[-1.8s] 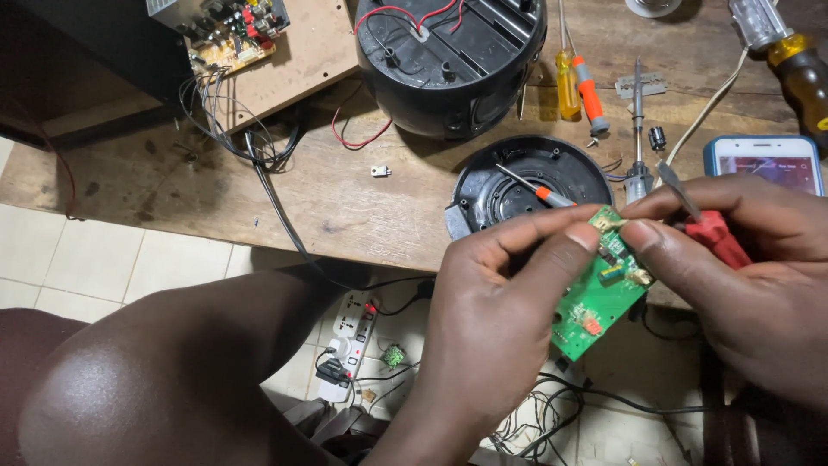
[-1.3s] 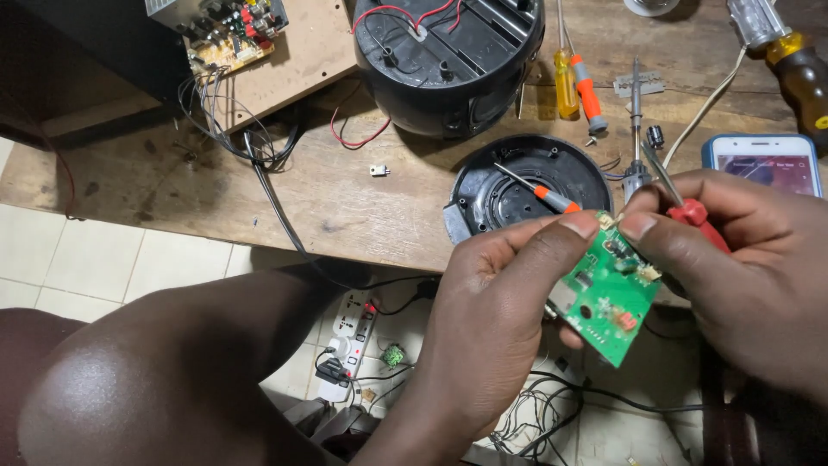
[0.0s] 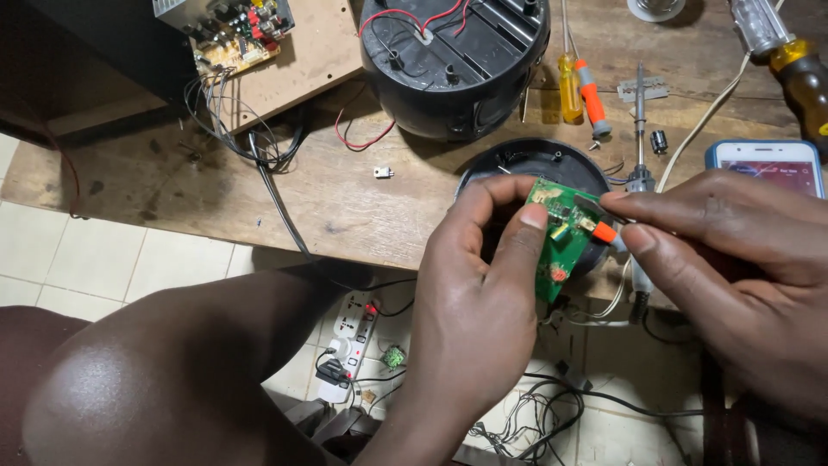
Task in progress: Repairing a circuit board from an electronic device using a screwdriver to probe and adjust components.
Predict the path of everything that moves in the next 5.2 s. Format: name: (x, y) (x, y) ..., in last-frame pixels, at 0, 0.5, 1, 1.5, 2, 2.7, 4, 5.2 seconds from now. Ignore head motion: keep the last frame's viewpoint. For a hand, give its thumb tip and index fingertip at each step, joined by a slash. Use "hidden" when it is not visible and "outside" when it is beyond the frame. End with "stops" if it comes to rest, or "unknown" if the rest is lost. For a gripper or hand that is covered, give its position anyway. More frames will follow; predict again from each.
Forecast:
green circuit board: (559, 239) (568, 232) (575, 246) (568, 250) (579, 255) (550, 252) (557, 260) (567, 242)
red-handled flathead screwdriver: (605, 215) (604, 207) (596, 215) (582, 224) (599, 226) (564, 230) hidden (588, 220)
left hand: (532, 219)/(549, 197) (556, 208)/(577, 186) (564, 232)/(578, 193) (551, 239)/(565, 219) (554, 237)/(569, 216) (537, 237)/(544, 234) (542, 249)/(550, 249) (552, 233)/(567, 212)
right hand: (633, 239)/(613, 205) (636, 231)/(616, 199) (621, 246)/(594, 202) (610, 258)/(578, 210) (629, 258)/(591, 210) (595, 271)/(555, 214) (595, 272)/(561, 211) (604, 244)/(590, 210)

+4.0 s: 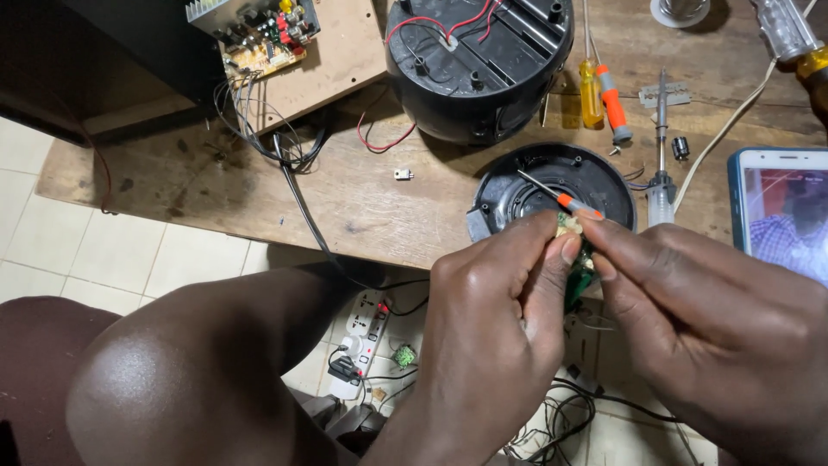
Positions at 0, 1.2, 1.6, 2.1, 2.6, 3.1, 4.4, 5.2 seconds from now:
green circuit board: (577, 264) (587, 247) (587, 253) (587, 260) (570, 270) (573, 278) (598, 290) (634, 273)
red-handled flathead screwdriver: hidden (607, 225) (603, 229) (612, 228) (588, 232) (590, 240) (620, 254) (666, 234)
left hand: (562, 253)/(569, 253) (573, 238)/(588, 217) (565, 235)/(593, 217) (564, 223)/(601, 212) (557, 235)/(587, 222) (560, 244)/(588, 236) (597, 258)/(625, 241) (625, 254)/(662, 217)
right hand: (613, 278)/(580, 216) (623, 250)/(609, 216) (628, 257)/(599, 221) (633, 263)/(621, 224) (612, 267)/(601, 232) (617, 265)/(598, 236) (656, 280)/(637, 252) (708, 260)/(685, 223)

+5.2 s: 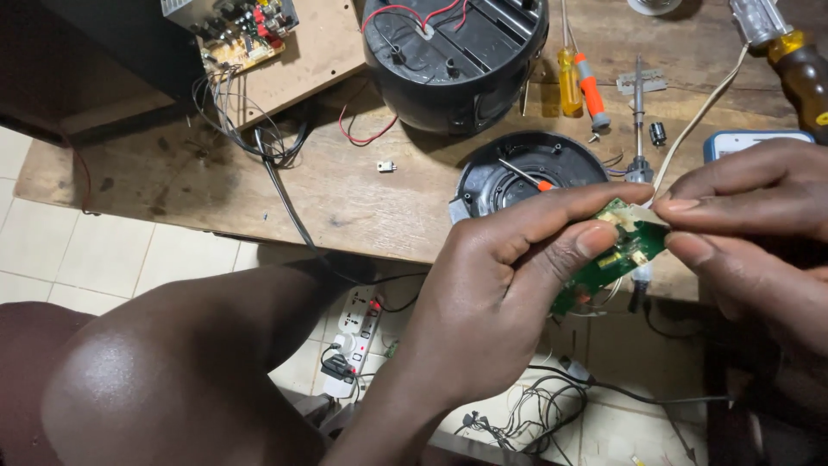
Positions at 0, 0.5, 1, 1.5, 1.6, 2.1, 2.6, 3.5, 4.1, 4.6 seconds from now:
green circuit board: (613, 256) (603, 258) (605, 259) (595, 272) (590, 278) (592, 287) (603, 294) (603, 286) (606, 273) (593, 245)
red-handled flathead screwdriver: (651, 219) (636, 226) (637, 225) (619, 249) (612, 255) (622, 256) (633, 264) (640, 244) (689, 251) (669, 260)
left hand: (604, 237)/(641, 200) (594, 235)/(631, 205) (588, 242)/(625, 211) (577, 262)/(611, 231) (574, 264)/(607, 233) (592, 264)/(612, 241) (605, 275)/(627, 255) (612, 252)/(634, 237) (589, 248)/(626, 214) (564, 255)/(594, 206)
right hand: (693, 243)/(669, 208) (659, 259)/(650, 227) (663, 250)/(645, 224) (652, 279)/(629, 242) (648, 280)/(627, 246) (657, 282)/(634, 253) (667, 289)/(640, 270) (668, 276)/(630, 244) (634, 258)/(638, 218) (612, 287)/(612, 259)

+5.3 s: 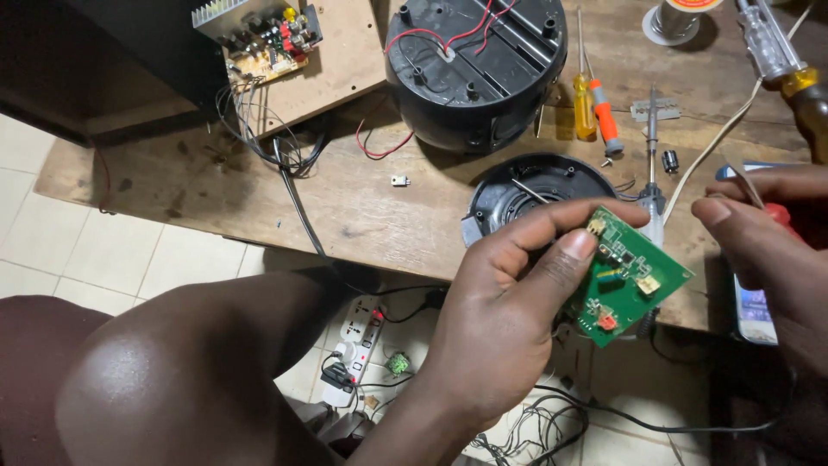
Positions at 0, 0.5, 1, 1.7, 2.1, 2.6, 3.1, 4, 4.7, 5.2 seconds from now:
green circuit board: (621, 276) (598, 268) (595, 253) (561, 257) (556, 256) (547, 267) (559, 293) (577, 307) (591, 315) (604, 297)
red-handled flathead screwdriver: (772, 211) (794, 151) (684, 195) (625, 235) (624, 237) (597, 247) (613, 268) (631, 299) (642, 309) (667, 275)
left hand: (587, 241)/(636, 215) (566, 233)/(598, 211) (569, 242)/(584, 219) (587, 250)/(590, 215) (586, 248)/(589, 218) (568, 253)/(580, 237) (581, 272)/(593, 260) (605, 305)/(617, 287) (612, 305)/(626, 285) (629, 280)/(641, 261)
right hand: (715, 210)/(720, 185) (738, 145)/(750, 127) (724, 197)/(698, 191) (650, 258)/(618, 224) (645, 258)/(605, 227) (620, 277)/(589, 243) (642, 289)/(604, 262) (663, 322)/(607, 302) (674, 331)/(611, 304) (696, 301)/(637, 272)

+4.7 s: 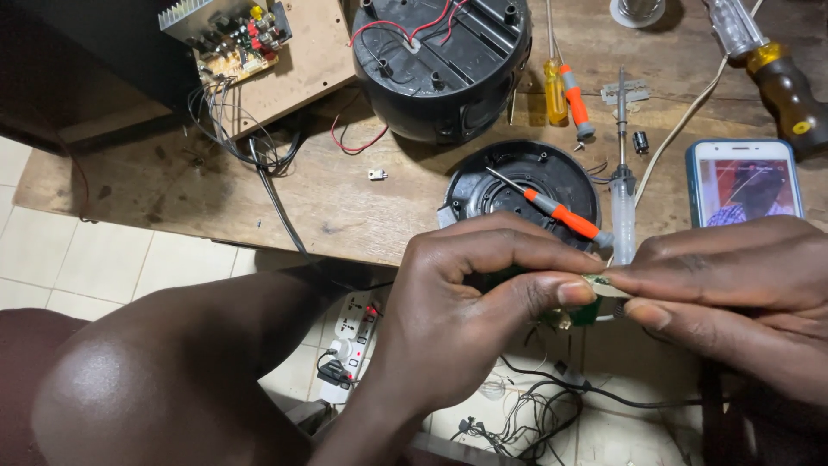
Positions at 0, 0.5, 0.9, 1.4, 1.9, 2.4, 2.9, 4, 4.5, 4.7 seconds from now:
green circuit board: (559, 300) (569, 282) (542, 241) (529, 250) (510, 257) (513, 273) (542, 289) hidden (587, 254) (585, 254)
red-handled flathead screwdriver: (615, 293) (639, 258) (623, 226) (608, 231) (594, 247) (595, 261) (613, 285) (684, 262) (664, 269) (668, 264)
left hand: (578, 290)/(591, 269) (591, 264)/(604, 245) (548, 237)/(568, 212) (566, 249)/(575, 226) (548, 261)/(556, 244) (553, 278)/(562, 262) (575, 296)/(589, 277) (590, 264)/(609, 176) (581, 271)/(574, 200) (572, 266)/(568, 205)
right hand: (646, 313)/(585, 290) (667, 282)/(610, 257) (637, 258)/(620, 219) (628, 261)/(605, 228) (611, 275)/(583, 243) (621, 290)/(585, 256) (645, 316)/(604, 286) (605, 258)/(619, 255) (594, 264)/(616, 256) (597, 273)/(607, 260)

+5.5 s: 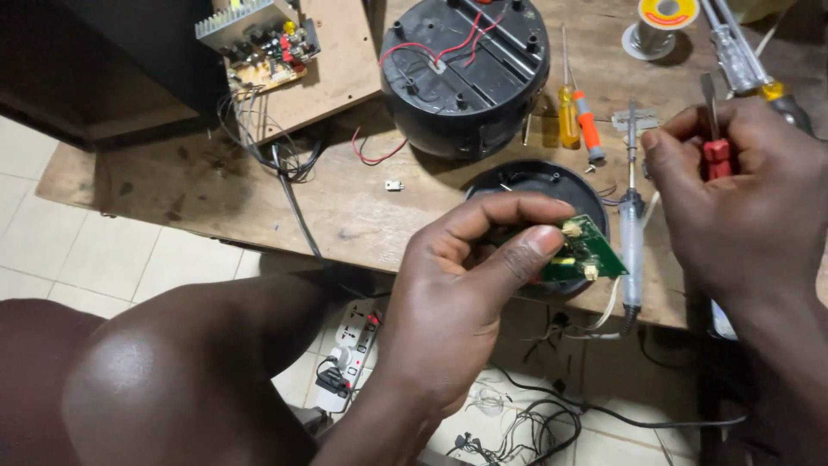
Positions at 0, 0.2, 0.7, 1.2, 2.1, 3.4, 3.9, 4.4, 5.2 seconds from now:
green circuit board: (582, 254) (576, 250) (544, 236) (536, 245) (573, 276) (586, 266) (570, 284) (581, 300) (594, 316)
red-handled flathead screwdriver: (717, 153) (703, 160) (631, 267) (590, 237) (593, 271) (608, 255) (585, 272) (591, 285) (607, 310)
left hand: (550, 244)/(564, 214) (544, 242)/(562, 213) (515, 220)/(544, 192) (539, 244)/(558, 218) (560, 274)/(581, 258) (566, 258)/(596, 239) (560, 272)/(577, 257) (571, 288)/(586, 268) (582, 308)/(604, 279)
right hand: (662, 140)/(679, 141) (666, 145)/(667, 130) (616, 277)/(611, 230) (615, 273)/(600, 238) (624, 303)/(600, 274) (641, 296)/(624, 261) (618, 308)/(603, 272) (636, 325)/(607, 287) (657, 346)/(628, 315)

